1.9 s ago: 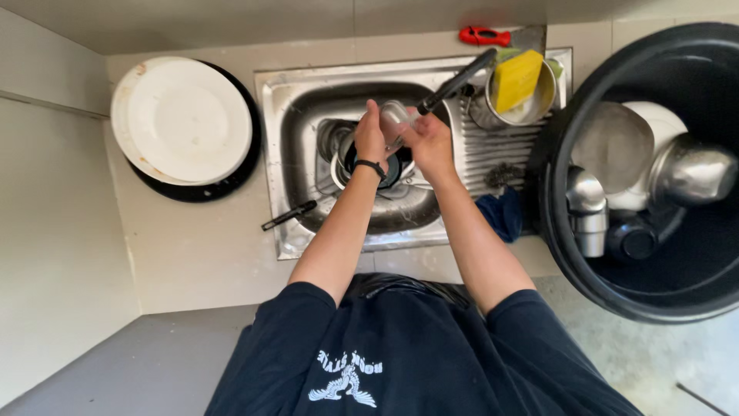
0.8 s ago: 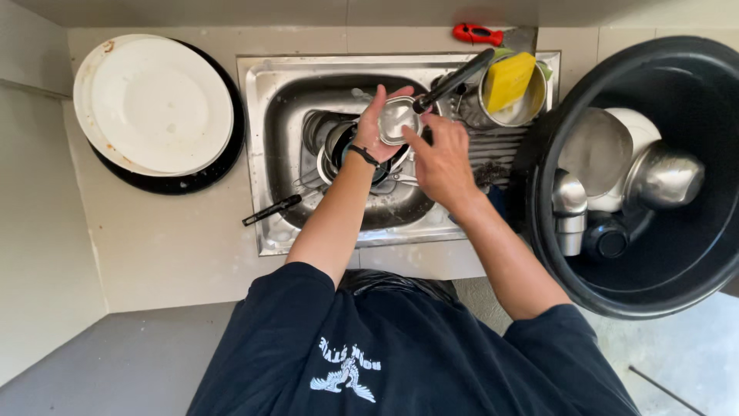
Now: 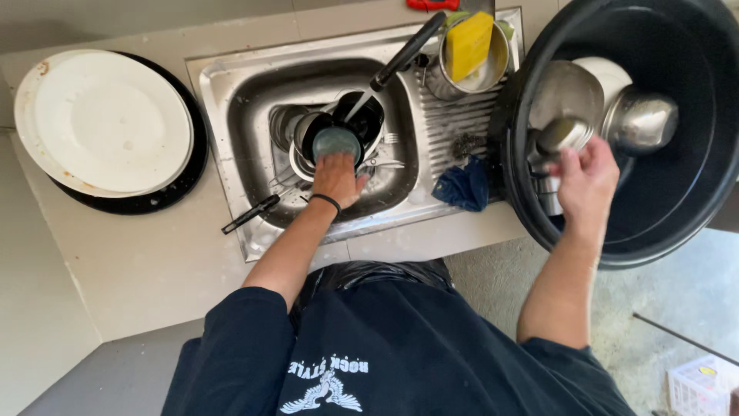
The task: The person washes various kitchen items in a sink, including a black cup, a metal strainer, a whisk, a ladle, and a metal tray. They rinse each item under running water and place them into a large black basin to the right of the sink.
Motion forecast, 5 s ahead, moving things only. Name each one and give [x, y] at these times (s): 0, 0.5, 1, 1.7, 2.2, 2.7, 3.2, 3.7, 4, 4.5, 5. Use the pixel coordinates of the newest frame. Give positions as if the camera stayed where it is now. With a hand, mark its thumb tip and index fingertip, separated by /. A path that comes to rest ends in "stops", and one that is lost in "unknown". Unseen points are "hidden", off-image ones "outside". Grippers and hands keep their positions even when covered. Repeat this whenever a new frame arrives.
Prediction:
small square steel cup: [563, 136] [554, 162] [554, 162] [554, 162] [554, 162] hidden hidden hidden hidden hidden hidden
small blue bowl: [336, 146] [374, 113] [353, 110] [415, 119] [559, 136] [551, 185] stops
small black bowl: hidden hidden hidden [327, 135] [357, 81] [370, 111] [355, 74] [365, 104] [375, 107] [572, 110] [561, 144]
left hand: [351, 176]/[347, 164] [350, 91]/[359, 92] [335, 88]/[345, 82] [371, 161]/[352, 146] [355, 90]/[346, 62] [339, 90]/[352, 94] [342, 81]/[344, 77] [343, 78]/[349, 87] [350, 78]/[361, 81] [368, 144]/[369, 139] [312, 103]/[327, 103]
right hand: [566, 146]/[574, 131] [447, 168]/[451, 147] [376, 136]/[358, 117] [440, 137]/[435, 113] [559, 133]/[585, 111] [380, 126]/[385, 101] [358, 73]/[366, 61] [362, 118]/[372, 95] [406, 116]/[410, 97] [602, 103]/[618, 111] [399, 131]/[399, 119]

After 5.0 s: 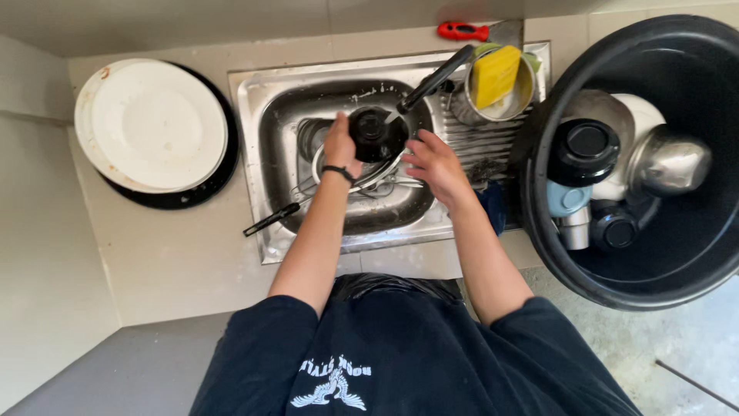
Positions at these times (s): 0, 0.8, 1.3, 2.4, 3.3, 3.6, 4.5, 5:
small black bowl: [376, 134] [371, 111] [612, 136] [593, 125] [593, 125] [593, 125] hidden hidden
small black bowl: hidden hidden [391, 125] [382, 106] [631, 85] [674, 90] stops
small black bowl: hidden hidden hidden hidden [370, 122] [381, 128] [562, 121] [588, 130]
left hand: [338, 115]/[352, 116] [329, 100]/[362, 99] [393, 162]/[393, 155] [351, 90]/[379, 95] [359, 103]/[363, 104] [347, 97]/[359, 104] [384, 151]/[384, 141] [399, 118]/[385, 130]
right hand: [420, 145]/[420, 134] [373, 135]/[369, 119] [625, 162]/[628, 152] [382, 159]/[365, 135] [581, 136]/[606, 125] [400, 134]/[405, 118] [550, 141]/[565, 137] [581, 157]/[613, 143]

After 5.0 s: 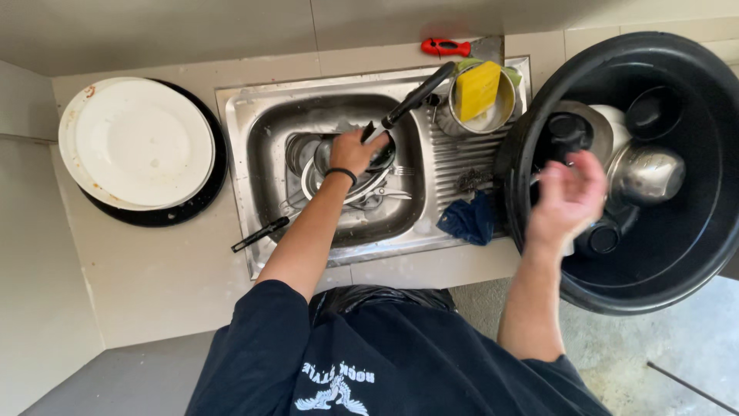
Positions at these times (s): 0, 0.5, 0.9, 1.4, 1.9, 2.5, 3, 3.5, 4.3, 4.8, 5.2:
small black bowl: [374, 146] [353, 144] [365, 134] [558, 132] [551, 133] [551, 133] hidden hidden hidden hidden hidden
small black bowl: hidden hidden hidden [355, 141] [356, 148] [359, 140] [560, 134] [555, 132] hidden hidden hidden
small black bowl: hidden hidden hidden hidden hidden hidden [361, 143] [352, 129] [563, 121] [570, 139] [570, 139]
small steel bowl: [324, 156] [324, 156] [324, 156] [324, 156] [324, 156] [324, 156] [324, 156] [325, 153] [325, 148] [358, 140] [354, 139]
left hand: [379, 132]/[366, 144] [329, 116]/[352, 122] [335, 113]/[355, 105] [366, 166]/[364, 162] [322, 126]/[334, 131] [331, 114]/[352, 111] [369, 144]/[363, 146] [324, 113]/[345, 121] [331, 167]/[338, 159] [359, 155]/[355, 141] [335, 122]/[356, 129]
right hand: [554, 167]/[583, 153] [371, 163]/[360, 150] [386, 158]/[375, 149] [574, 157]/[582, 147] [384, 156]/[384, 148] [383, 165]/[370, 159] [571, 159]/[582, 153] [369, 149]/[366, 131] [581, 144]/[596, 127] [524, 180]/[534, 164] [461, 177]/[457, 170]

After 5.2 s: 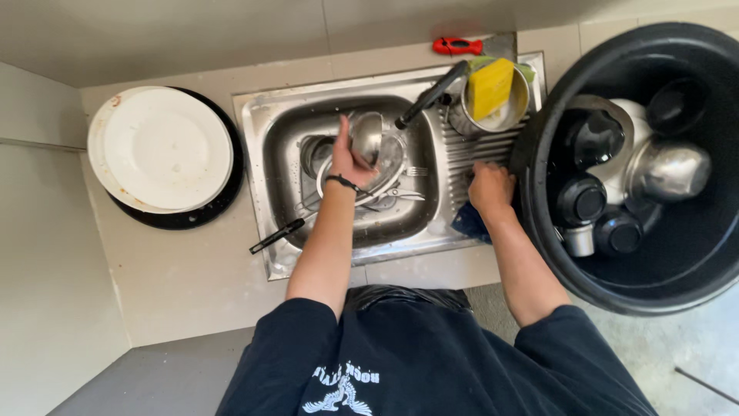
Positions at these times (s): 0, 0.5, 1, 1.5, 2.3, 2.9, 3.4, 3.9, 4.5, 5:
small steel bowl: [366, 138] [382, 142] [389, 152] [384, 142] [423, 147] [615, 123] [612, 142] stops
oval steel tray: [364, 169] [364, 169] [364, 169] [364, 169] [348, 159] [349, 139] [393, 148] [368, 164] [343, 131] [579, 140]
steel tongs: hidden hidden hidden hidden hidden [345, 194] [345, 194] [345, 194] [345, 194] [372, 185]
steel wool scrubber: [487, 173] [391, 142] [397, 156] hidden hidden hidden hidden hidden hidden hidden
left hand: [347, 121]/[368, 129] [363, 129]/[386, 130] [385, 130]/[387, 119] [375, 117]/[391, 115] [370, 168]/[365, 162] [328, 149]/[330, 148] [343, 118]/[351, 127] [303, 137]/[320, 149] [270, 135]/[302, 122] [373, 193]/[363, 191]
right hand: [473, 174]/[469, 167] [382, 144]/[378, 131] [393, 170]/[388, 159] [380, 128]/[377, 111] [442, 168]/[448, 141] [593, 181]/[657, 158] [444, 161]/[458, 142] [419, 181]/[416, 176] [377, 167]/[350, 151] [628, 190]/[630, 182]

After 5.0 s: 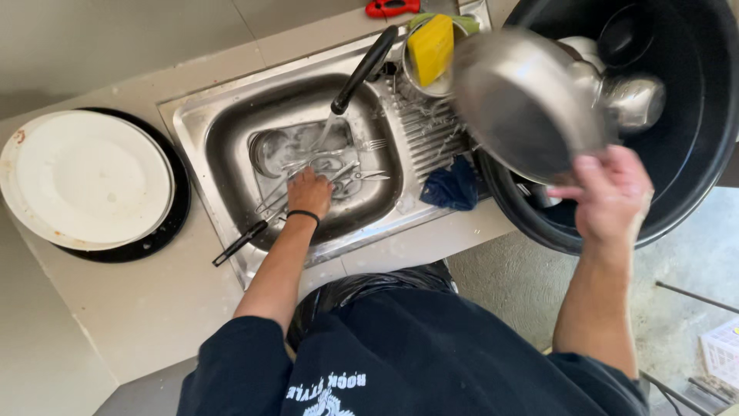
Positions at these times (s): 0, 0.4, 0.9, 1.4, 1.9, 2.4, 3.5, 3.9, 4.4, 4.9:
oval steel tray: [531, 106] [570, 60] [571, 33] stops
steel tongs: [329, 179] [322, 169] [329, 120] [343, 150] [338, 145] [287, 95] [607, 84] [608, 134] stops
steel scissors: [312, 196] [312, 196] hidden hidden hidden hidden [368, 110] [297, 132] [326, 163] [318, 149]
left hand: [335, 184]/[325, 183] [333, 159]/[335, 165] [333, 113]/[329, 105] [331, 114]/[331, 110] [330, 123]/[329, 119] [297, 106]/[298, 114] [361, 109]/[358, 109] [317, 165]/[316, 158] [330, 139]/[333, 139] [335, 131]/[344, 134]
right hand: [582, 156]/[584, 146] [583, 139]/[633, 117] [338, 163]/[345, 160] [353, 181]/[364, 174] [353, 179]/[365, 173] [296, 132]/[294, 121] [583, 145]/[629, 125] [320, 135]/[319, 131] [344, 155]/[337, 149] [328, 181]/[324, 145]

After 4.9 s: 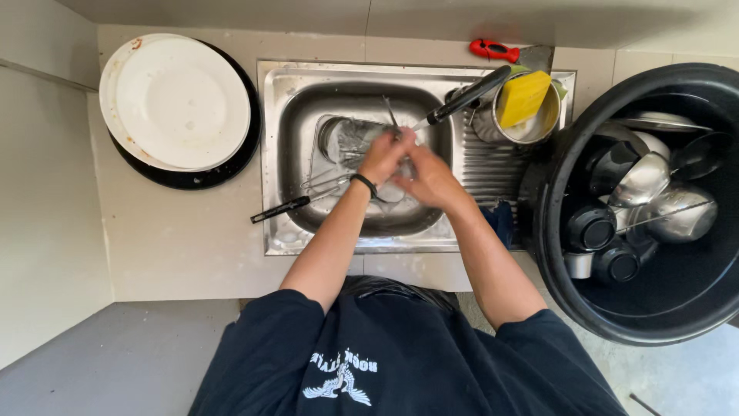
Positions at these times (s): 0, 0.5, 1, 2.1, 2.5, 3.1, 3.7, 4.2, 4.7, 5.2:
steel scissors: [398, 144] [403, 166] [661, 208] [672, 200] stops
small steel bowl: [339, 140] [339, 140] [322, 133] [416, 136] [407, 135] [411, 134] [422, 150] [428, 137] [402, 124] [409, 115]
steel wool scrubber: hidden hidden hidden [443, 142] [430, 143] [408, 145] [427, 159] [441, 170] [512, 203] [512, 203]
left hand: [408, 135]/[411, 140] [403, 124]/[410, 140] [328, 124]/[329, 115] [400, 108]/[423, 118] [386, 123]/[408, 125] [393, 117]/[410, 109] [412, 131]/[419, 121] [416, 111]/[425, 108] [379, 99]/[400, 109] [411, 152]/[421, 142]
right hand: [393, 177]/[398, 144] [391, 185]/[400, 172] [638, 225]/[665, 215] [438, 152]/[447, 123] [404, 136]/[405, 132] [399, 158]/[400, 144] [427, 149]/[423, 139] [436, 180]/[432, 167] [409, 124]/[407, 114] [444, 108]/[400, 105]

